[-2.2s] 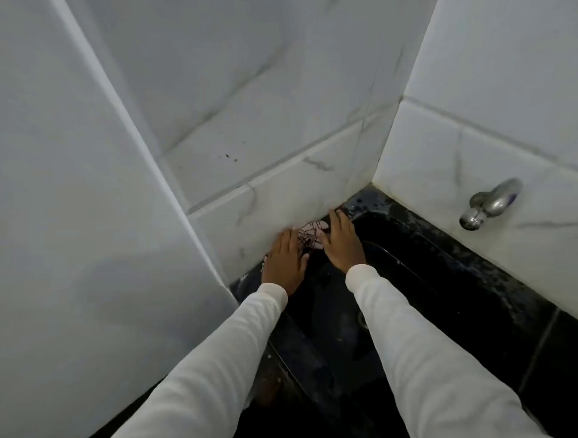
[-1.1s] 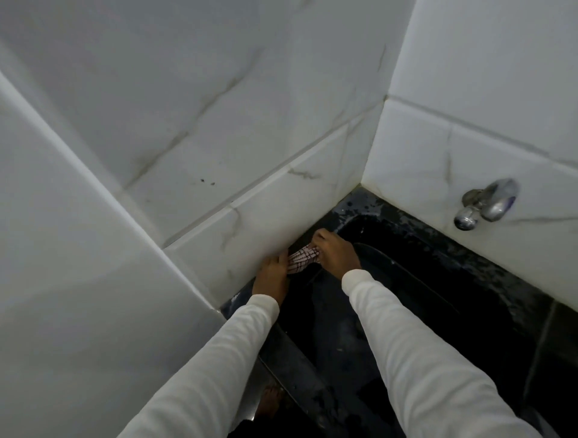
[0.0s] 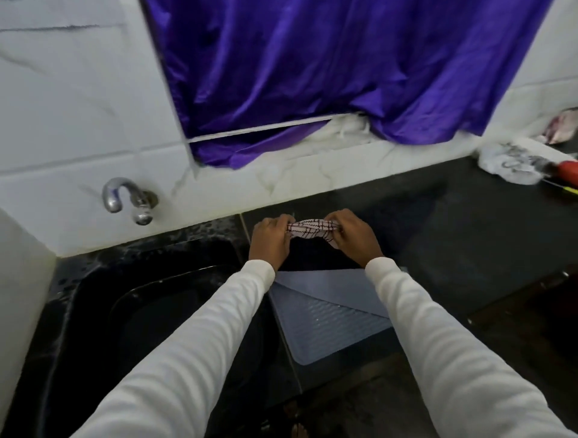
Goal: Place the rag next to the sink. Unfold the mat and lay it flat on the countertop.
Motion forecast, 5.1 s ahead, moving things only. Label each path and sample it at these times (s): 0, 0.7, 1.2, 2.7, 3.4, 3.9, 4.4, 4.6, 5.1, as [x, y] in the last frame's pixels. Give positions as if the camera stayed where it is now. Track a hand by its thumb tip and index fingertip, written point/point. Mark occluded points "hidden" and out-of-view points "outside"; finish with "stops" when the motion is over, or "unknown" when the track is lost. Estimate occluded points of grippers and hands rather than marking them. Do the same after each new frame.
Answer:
checkered rag: [312, 229] [389, 254] [429, 260] [424, 254] [424, 254] [424, 254] [424, 254] [420, 251] [409, 245]
gray ribbed silicone mat: [330, 309] [330, 309] [330, 309] [339, 307] [347, 302] [341, 297] [343, 294] [345, 291] [347, 289]
left hand: [284, 237]/[290, 224] [360, 248]/[369, 239] [405, 244]/[413, 239] [275, 286]/[279, 274] [277, 269]/[275, 264] [268, 270]/[269, 263] [268, 268]/[268, 259] [279, 272]/[279, 263] [287, 284]/[282, 271]
right hand: [334, 230]/[328, 221] [406, 268]/[408, 257] [446, 275]/[449, 268] [408, 286]/[392, 275] [389, 246]/[386, 248] [382, 249]/[383, 246] [388, 246]/[384, 241] [398, 241]/[393, 237] [417, 266]/[409, 249]

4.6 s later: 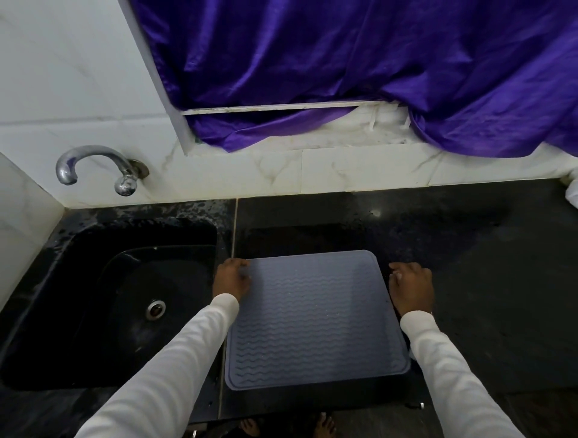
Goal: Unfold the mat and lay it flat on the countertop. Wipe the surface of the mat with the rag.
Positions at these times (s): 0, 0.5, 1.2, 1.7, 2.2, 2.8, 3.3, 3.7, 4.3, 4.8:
checkered rag: [417, 299] [408, 287] [381, 275] [278, 295] [279, 296] [333, 254] [362, 248] [314, 238] [253, 299] [341, 288]
left hand: [245, 276]/[250, 266] [251, 292]/[252, 275] [248, 291]/[248, 273] [237, 278]/[239, 259] [236, 283]/[236, 264] [239, 283]/[237, 261] [239, 285]/[237, 260] [237, 282]/[238, 258] [240, 287]/[242, 266] [236, 283]/[241, 263]
right hand: [396, 276]/[393, 268] [413, 312]/[409, 289] [385, 255]/[396, 243] [246, 274]/[246, 255] [250, 285]/[249, 267] [341, 279]/[340, 262] [375, 274]/[367, 253] [323, 254]/[316, 238] [257, 297]/[259, 274] [358, 278]/[354, 265]

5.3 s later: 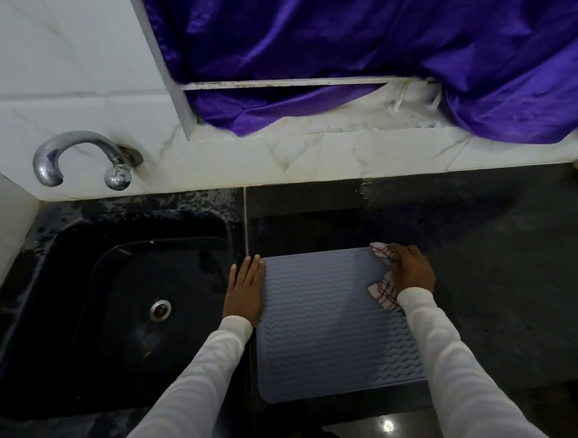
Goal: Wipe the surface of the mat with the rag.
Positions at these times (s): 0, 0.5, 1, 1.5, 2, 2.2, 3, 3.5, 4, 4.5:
checkered rag: [386, 285] [323, 303] [328, 303] [391, 304] [401, 298] [346, 287] [304, 310] [386, 299] [392, 287] [315, 289]
left hand: [254, 285]/[259, 259] [266, 286]/[259, 264] [260, 287]/[255, 265] [259, 284]/[254, 264] [259, 285]/[255, 263] [257, 286]/[255, 263] [260, 287]/[263, 261] [260, 287]/[262, 264] [263, 287]/[259, 264] [268, 290]/[259, 266]
right hand: [398, 263]/[394, 247] [279, 302]/[273, 274] [280, 292]/[274, 266] [380, 274]/[379, 266] [395, 265]/[401, 263] [343, 265]/[333, 254] [304, 288]/[295, 267] [391, 281]/[383, 263] [401, 268]/[395, 256] [264, 285]/[256, 262]

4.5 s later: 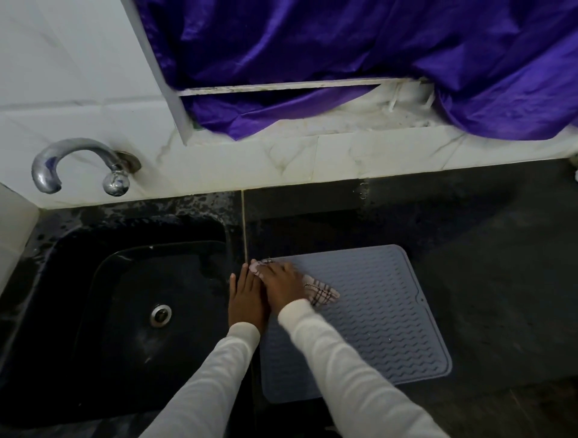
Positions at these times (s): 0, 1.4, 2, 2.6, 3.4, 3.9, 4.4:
checkered rag: [314, 289] [376, 276] [320, 295] [333, 286] [365, 275] [326, 293] [376, 285]
left hand: [268, 292]/[258, 267] [262, 286]/[259, 260] [261, 290]/[256, 270] [261, 298]/[255, 265] [258, 286]/[256, 260] [266, 290]/[256, 264] [258, 286]/[255, 262]
right hand: [263, 286]/[255, 264] [371, 254]/[357, 244] [273, 286]/[268, 260] [338, 268]/[333, 256] [363, 265]/[350, 241] [282, 286]/[274, 263] [376, 259]/[379, 255]

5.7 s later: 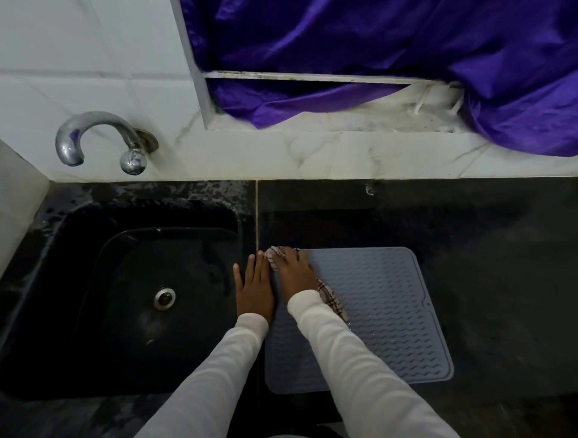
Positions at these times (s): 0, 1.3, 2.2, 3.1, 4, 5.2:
checkered rag: [326, 295] [393, 290] [314, 307] [407, 305] [289, 316] [394, 299]
right hand: [279, 272]/[273, 248] [403, 264]/[399, 252] [316, 284]/[312, 266] [421, 278]/[417, 271] [298, 284]/[295, 273] [404, 268]/[403, 259]

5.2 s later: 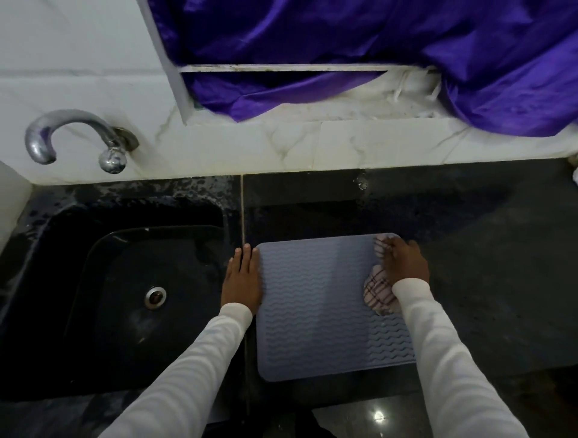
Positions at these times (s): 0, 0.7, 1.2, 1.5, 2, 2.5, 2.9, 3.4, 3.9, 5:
checkered rag: [379, 284] [313, 307] [368, 294] [391, 288] [374, 282] [314, 297] [300, 292] [385, 288] [395, 286] [347, 294]
right hand: [387, 253]/[387, 245] [270, 276]/[270, 269] [381, 263]/[378, 259] [405, 255]/[407, 254] [377, 250]/[376, 244] [274, 285]/[274, 276] [300, 281]/[297, 270] [392, 264]/[395, 261] [399, 259]/[402, 255] [355, 269]/[352, 256]

